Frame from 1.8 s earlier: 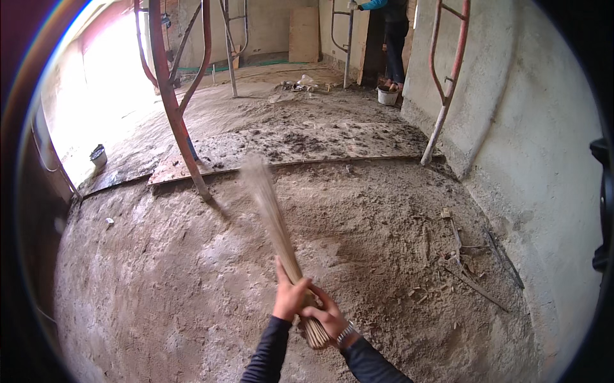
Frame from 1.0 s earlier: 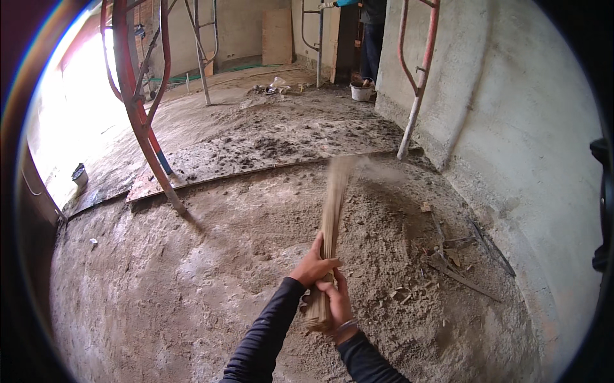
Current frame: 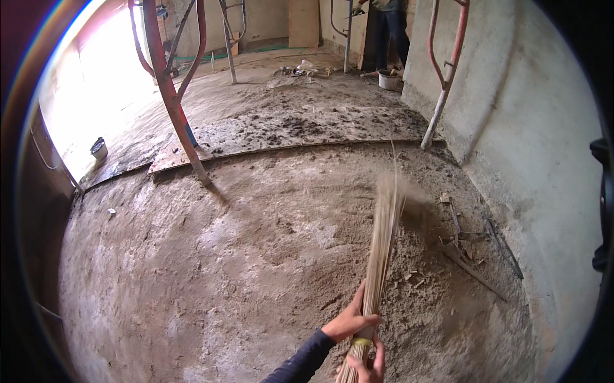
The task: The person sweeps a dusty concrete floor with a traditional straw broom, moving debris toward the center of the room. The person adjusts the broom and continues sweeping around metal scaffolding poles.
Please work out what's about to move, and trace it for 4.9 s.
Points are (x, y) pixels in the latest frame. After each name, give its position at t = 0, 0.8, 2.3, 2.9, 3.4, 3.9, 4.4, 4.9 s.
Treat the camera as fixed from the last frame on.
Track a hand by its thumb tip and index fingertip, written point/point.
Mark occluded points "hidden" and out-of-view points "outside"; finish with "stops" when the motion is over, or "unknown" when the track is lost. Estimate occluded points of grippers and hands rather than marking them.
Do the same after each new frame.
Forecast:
straw broom: (376, 278) (421, 287) (329, 271) (370, 257) (416, 304) (379, 305) (394, 315) (388, 334)
left hand: (377, 317)/(360, 281) (422, 306)/(409, 270) (355, 295)/(337, 274) (384, 278)/(372, 256) outside unknown
right hand: (353, 359)/(370, 341) (380, 366)/(405, 348) (346, 323)/(341, 315) (372, 304)/(364, 304) (387, 359)/(396, 352) outside/(379, 372) outside/(399, 376) outside

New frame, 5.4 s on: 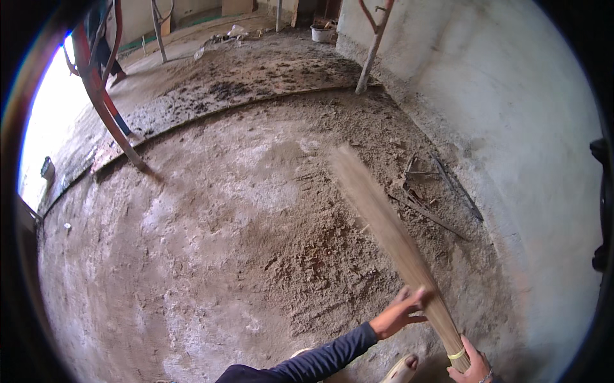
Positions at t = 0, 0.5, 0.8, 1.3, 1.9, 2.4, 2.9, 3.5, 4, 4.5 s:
straw broom: (411, 263) (265, 344) (278, 367) (307, 382) (313, 373) (329, 360) (342, 356) (403, 294) (410, 289) (322, 344)
left hand: (419, 292)/(424, 287) (318, 372)/(314, 362) outside (326, 371)/(288, 377) outside (355, 360)/(323, 366) (362, 355)/(346, 359) (405, 282)/(390, 282) (421, 287)/(409, 280) (333, 344)/(320, 348)
right hand: (452, 369)/(462, 338) outside/(357, 371) outside/(352, 365) outside outside outside outside (417, 324)/(413, 329) (422, 338)/(418, 334) (360, 366)/(361, 373)

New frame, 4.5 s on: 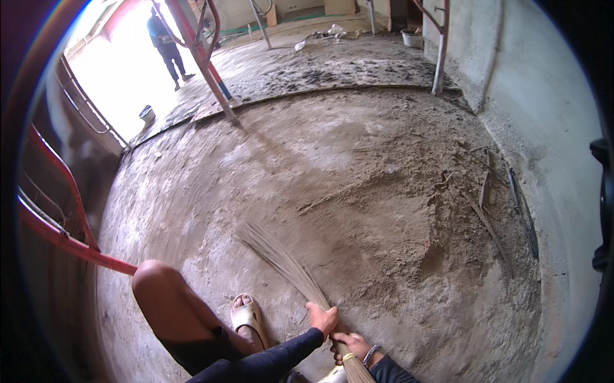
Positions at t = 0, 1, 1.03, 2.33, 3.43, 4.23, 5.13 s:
straw broom: (317, 299) (347, 296) (351, 297) (372, 344) (428, 282) (395, 241) outside
left hand: (330, 308)/(318, 307) (376, 320)/(359, 310) (382, 321)/(367, 312) (396, 377)/outside (435, 311)/(426, 307) (404, 271)/(400, 271) outside/(456, 376)
right hand: (334, 334)/(333, 343) (369, 358)/(369, 342) (371, 358)/(370, 345) outside (395, 371)/(412, 349) (383, 292)/(376, 294) outside

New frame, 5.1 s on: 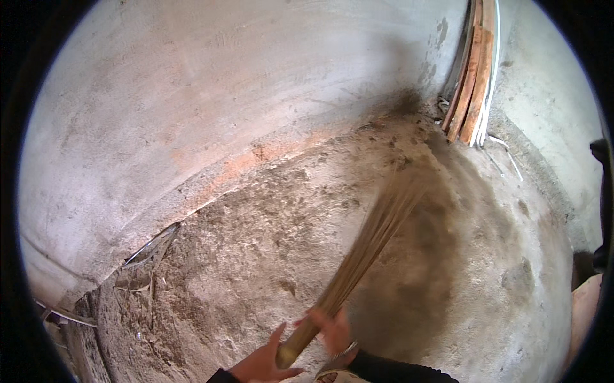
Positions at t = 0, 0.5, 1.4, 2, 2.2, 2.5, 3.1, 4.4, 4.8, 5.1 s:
straw broom: (350, 273) (302, 286) (348, 264) (264, 309) (334, 328) (229, 361) (207, 355) (205, 326) (204, 329) (160, 347)
left hand: (303, 367)/(288, 328) (367, 345)/(357, 335) (357, 346)/(356, 338) outside/(300, 382) outside outside outside (248, 363)/(252, 362) outside/(266, 374) outside
right hand: (314, 315)/(316, 301) (309, 304)/(302, 268) (329, 295)/(333, 281) (266, 344)/(281, 313) (315, 344)/(331, 337) (227, 381)/(235, 367) (197, 382)/(200, 371) (225, 358)/(234, 356) (244, 368)/(244, 355) (241, 381)/(228, 358)

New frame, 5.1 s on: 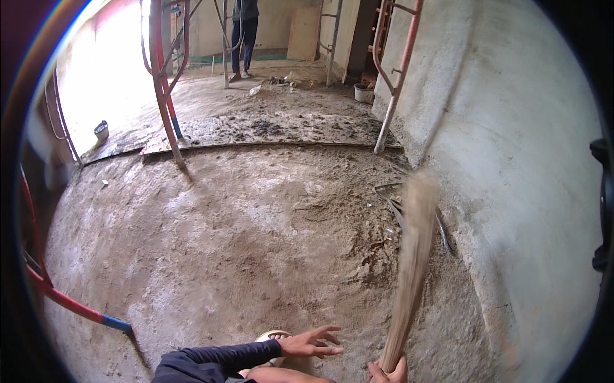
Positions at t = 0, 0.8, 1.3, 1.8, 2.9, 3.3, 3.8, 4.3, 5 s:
straw broom: (410, 282) (368, 266) (329, 263) (322, 244) (289, 213) (299, 217) (317, 210) (316, 204) (339, 216)
left hand: (335, 349)/(339, 330) (358, 305)/(350, 283) (325, 286)/(320, 265) (282, 275)/(297, 240) (297, 229)/(287, 216) (286, 241)/(288, 214) (294, 228)/(307, 205) (306, 219)/(316, 203) (331, 231)/(342, 209)
right hand: (371, 367)/(389, 353) (330, 338)/(354, 320) (297, 302)/(317, 296) (243, 268)/(259, 261) (280, 249)/(281, 248) (246, 252)/(241, 253) (256, 225)/(251, 226) (277, 214)/(271, 215) (301, 226)/(296, 223)

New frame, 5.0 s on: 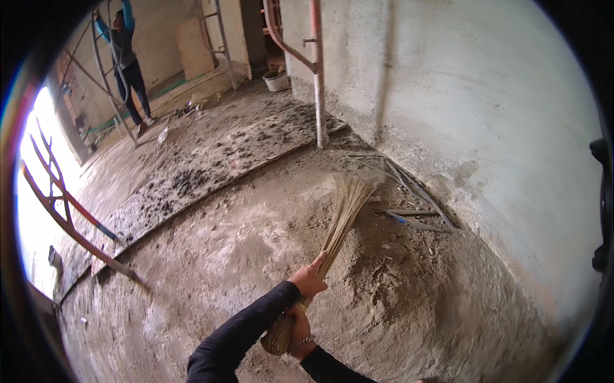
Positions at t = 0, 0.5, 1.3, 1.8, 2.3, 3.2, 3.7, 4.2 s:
straw broom: (321, 266) (312, 236) (343, 215) (389, 263) (413, 255) (332, 235) (357, 232) (349, 216)
left hand: (321, 286)/(318, 251) (319, 245)/(323, 233) (356, 214)/(345, 190) (393, 284)/(394, 253) (392, 328)/(388, 280) (342, 241)/(340, 243) (366, 234)/(361, 232) (364, 216)/(350, 206)
right hand: (286, 307)/(279, 305) (294, 262)/(285, 264) (335, 239)/(327, 243) (361, 308)/(353, 308) (345, 363)/(353, 353) (334, 246)/(317, 261) (362, 240)/(348, 256) (359, 223)/(346, 240)

